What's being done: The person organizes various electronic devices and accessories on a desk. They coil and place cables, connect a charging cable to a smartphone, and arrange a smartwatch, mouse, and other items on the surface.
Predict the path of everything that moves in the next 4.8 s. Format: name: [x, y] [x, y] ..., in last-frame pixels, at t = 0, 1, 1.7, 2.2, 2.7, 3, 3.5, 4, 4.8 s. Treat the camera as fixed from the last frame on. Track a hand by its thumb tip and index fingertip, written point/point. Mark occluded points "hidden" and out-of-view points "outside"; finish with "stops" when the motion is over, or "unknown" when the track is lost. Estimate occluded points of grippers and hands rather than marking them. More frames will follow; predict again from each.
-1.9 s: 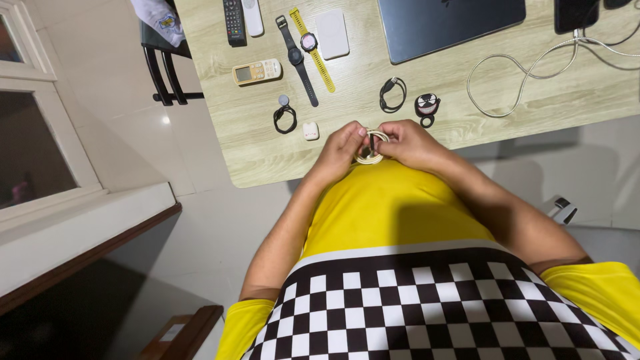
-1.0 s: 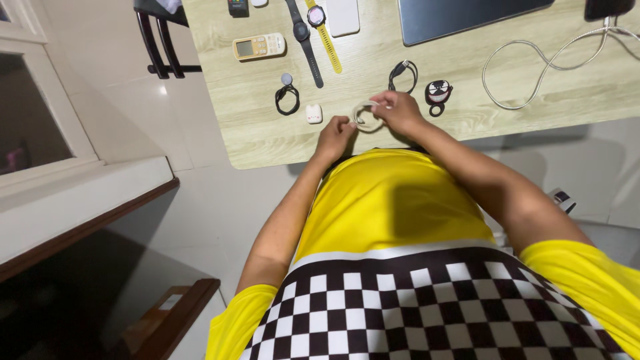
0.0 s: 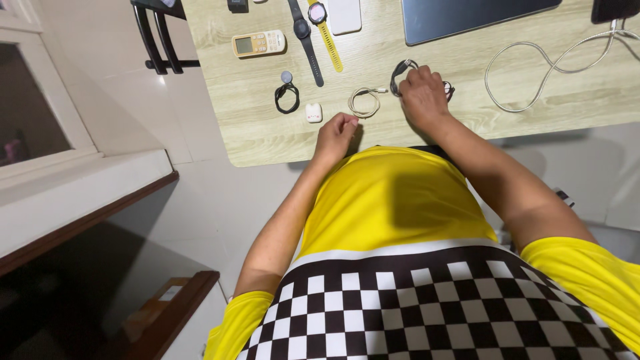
black watch charging cable: [402, 76] [377, 115] [397, 102] [467, 44] [428, 92] [478, 150] [560, 104] outside outside
left hand: [354, 122]/[354, 123] [365, 112]/[377, 102] [374, 115]/[376, 121] [334, 103]/[352, 87] [419, 132]/[448, 125] [454, 137]/[491, 122] [589, 142]/[577, 143] [590, 115]/[584, 112] [624, 130]/[618, 129]
right hand: [401, 98]/[402, 90] [387, 122]/[394, 114] [421, 97]/[414, 104] [531, 52]/[514, 65] [457, 141]/[459, 117] [491, 157]/[502, 130] outside outside outside

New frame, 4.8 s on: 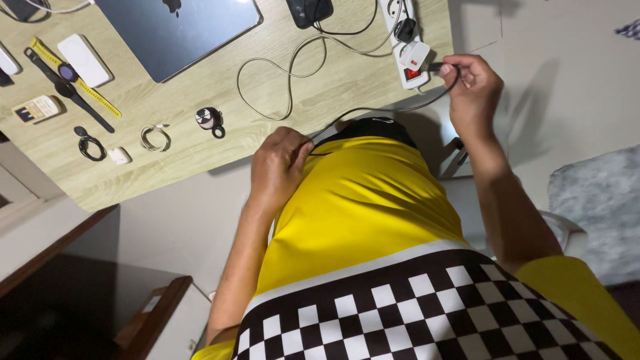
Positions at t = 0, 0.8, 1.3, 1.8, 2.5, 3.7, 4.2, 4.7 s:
black watch charging cable: [375, 109] [374, 101] [372, 103] [371, 106] [346, 131] hidden [213, 150] [213, 150]
yellow-strap smartwatch: [67, 72] [67, 72] [67, 72] [67, 72] [67, 72] [39, 58] [34, 91] [118, 132]
left hand: [310, 145]/[306, 145] [347, 129]/[348, 123] [347, 129]/[347, 123] [347, 128]/[348, 120] [279, 133]/[269, 106] [112, 188]/[115, 180] [90, 167]/[92, 157] [158, 120]/[170, 108]
right hand: [443, 64]/[444, 58] [427, 59]/[425, 49] [425, 65]/[421, 55] [417, 68]/[412, 57] [288, 98]/[283, 90] [107, 81]/[117, 73] [93, 104]/[104, 105] [153, 171]/[151, 158]

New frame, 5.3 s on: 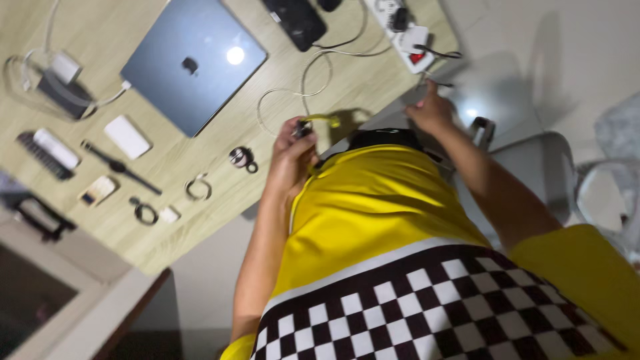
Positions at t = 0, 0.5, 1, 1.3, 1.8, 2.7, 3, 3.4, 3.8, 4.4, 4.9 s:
black watch charging cable: [450, 60] [451, 83] [443, 96] [418, 100] [445, 90] [448, 88] [397, 64] [392, 66] [388, 65] [457, 54] [464, 95]
yellow-strap smartwatch: [303, 128] [329, 128] [341, 137] [347, 129] [357, 110] [358, 104] [348, 100] [342, 101] [343, 99] [331, 110] [317, 124]
left hand: [311, 137]/[305, 123] [344, 134]/[336, 116] [355, 131]/[329, 123] [368, 128]/[332, 121] [361, 126]/[356, 103] [365, 113]/[367, 103] [355, 108]/[362, 99] [350, 109]/[352, 102] [350, 108]/[354, 104] [318, 103]/[340, 115] [297, 109]/[335, 123]
right hand: [406, 110]/[430, 81] [423, 87]/[426, 108] [395, 99]/[386, 114] [363, 121]/[360, 130] [374, 108]/[362, 102] [385, 73]/[370, 83] [370, 111]/[362, 103] [384, 104]/[378, 99] [391, 95]/[380, 93] [393, 100]/[391, 97] [361, 119]/[351, 110]

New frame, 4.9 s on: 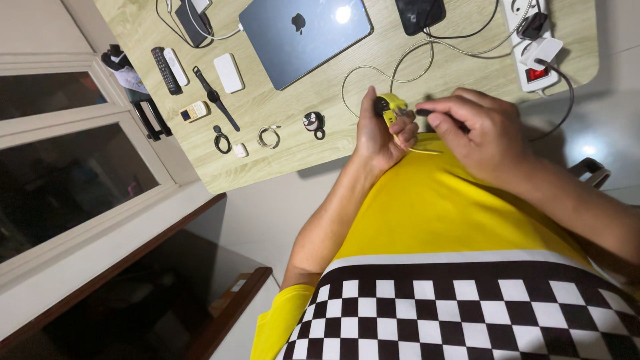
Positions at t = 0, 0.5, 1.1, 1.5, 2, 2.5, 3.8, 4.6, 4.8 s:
black watch charging cable: [552, 130] [567, 111] [567, 127] [573, 125] [571, 124] [544, 119] [530, 99] [552, 97] [552, 97]
yellow-strap smartwatch: [384, 106] [415, 104] [417, 107] [422, 108] [423, 105] [391, 84] [432, 86] [429, 91] [429, 91]
left hand: [368, 86]/[402, 111] [393, 82]/[448, 112] [398, 90]/[444, 87] [409, 95]/[439, 101] [412, 92]/[443, 96] [400, 81]/[408, 73] [402, 130]/[403, 107] [414, 55]/[406, 58] outside
right hand: [427, 117]/[421, 105] [443, 76]/[438, 75] [437, 109]/[449, 110] [436, 114]/[446, 119] [437, 109]/[445, 112] [420, 117]/[431, 88] [434, 99]/[434, 87] [458, 109]/[466, 83] [521, 132]/[531, 113]

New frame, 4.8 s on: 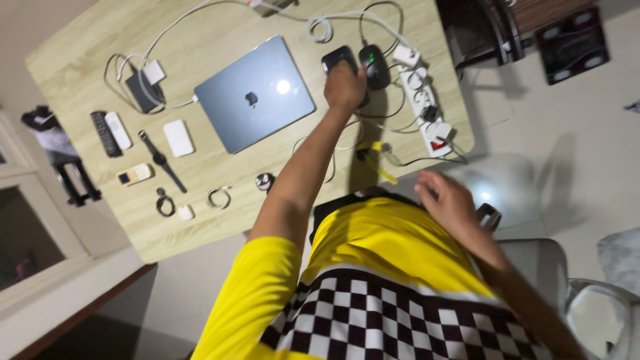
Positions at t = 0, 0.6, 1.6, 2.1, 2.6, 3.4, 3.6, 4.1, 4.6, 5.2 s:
black computer mouse: [375, 67] [375, 71] [332, 122] [359, 145] [426, 132] [375, 178] [384, 176] [415, 166] [310, 177] [175, 215]
black USB charging cable: [390, 20] [390, 20] [284, 68] [313, 145] [394, 66] [260, 101] [267, 96] [370, 90] [390, 93] [390, 93]
left hand: [365, 68]/[349, 72] [380, 59]/[351, 51] [316, 104]/[321, 109] [289, 122]/[305, 120] [283, 106]/[270, 80] [311, 98]/[318, 106] [314, 98]/[318, 109] [373, 96]/[363, 90] [307, 199]/[294, 176] [200, 217]/[185, 204]
right hand: [418, 188]/[423, 173] [431, 211]/[432, 201] [375, 170]/[379, 152] [364, 153]/[364, 146] [435, 145]/[428, 123] [376, 181]/[378, 174] [386, 178]/[383, 172] [418, 168]/[412, 159] [321, 182]/[318, 171] [212, 218]/[216, 205]

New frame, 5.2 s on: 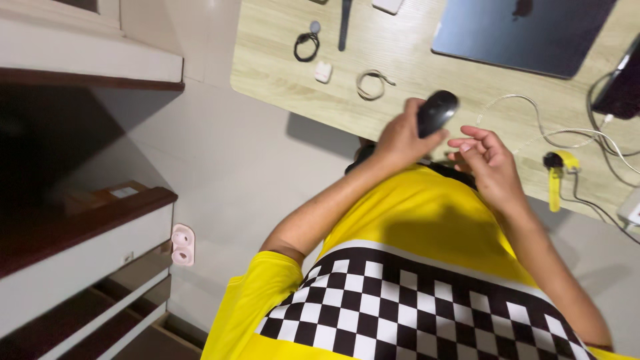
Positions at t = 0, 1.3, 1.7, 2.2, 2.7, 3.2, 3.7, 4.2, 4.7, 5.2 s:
black computer mouse: [436, 113] [405, 42] [429, 49] stops
Venom face earbud case: [468, 124] [468, 124] [484, 113] [495, 123] [537, 153] [613, 157] outside outside outside outside
black USB charging cable: [595, 105] [595, 105] [595, 105] [595, 105] [628, 118] outside [621, 172] [626, 170] [630, 167] [634, 167]
left hand: [446, 133]/[422, 103] [398, 63]/[383, 42] [385, 98]/[383, 99] [501, 129]/[502, 126] [560, 159]/[553, 153] [622, 147]/[628, 146] outside outside outside outside
right hand: [465, 145]/[462, 132] [463, 143]/[482, 137] [471, 114]/[497, 103] [488, 144]/[524, 109] outside outside outside outside stops

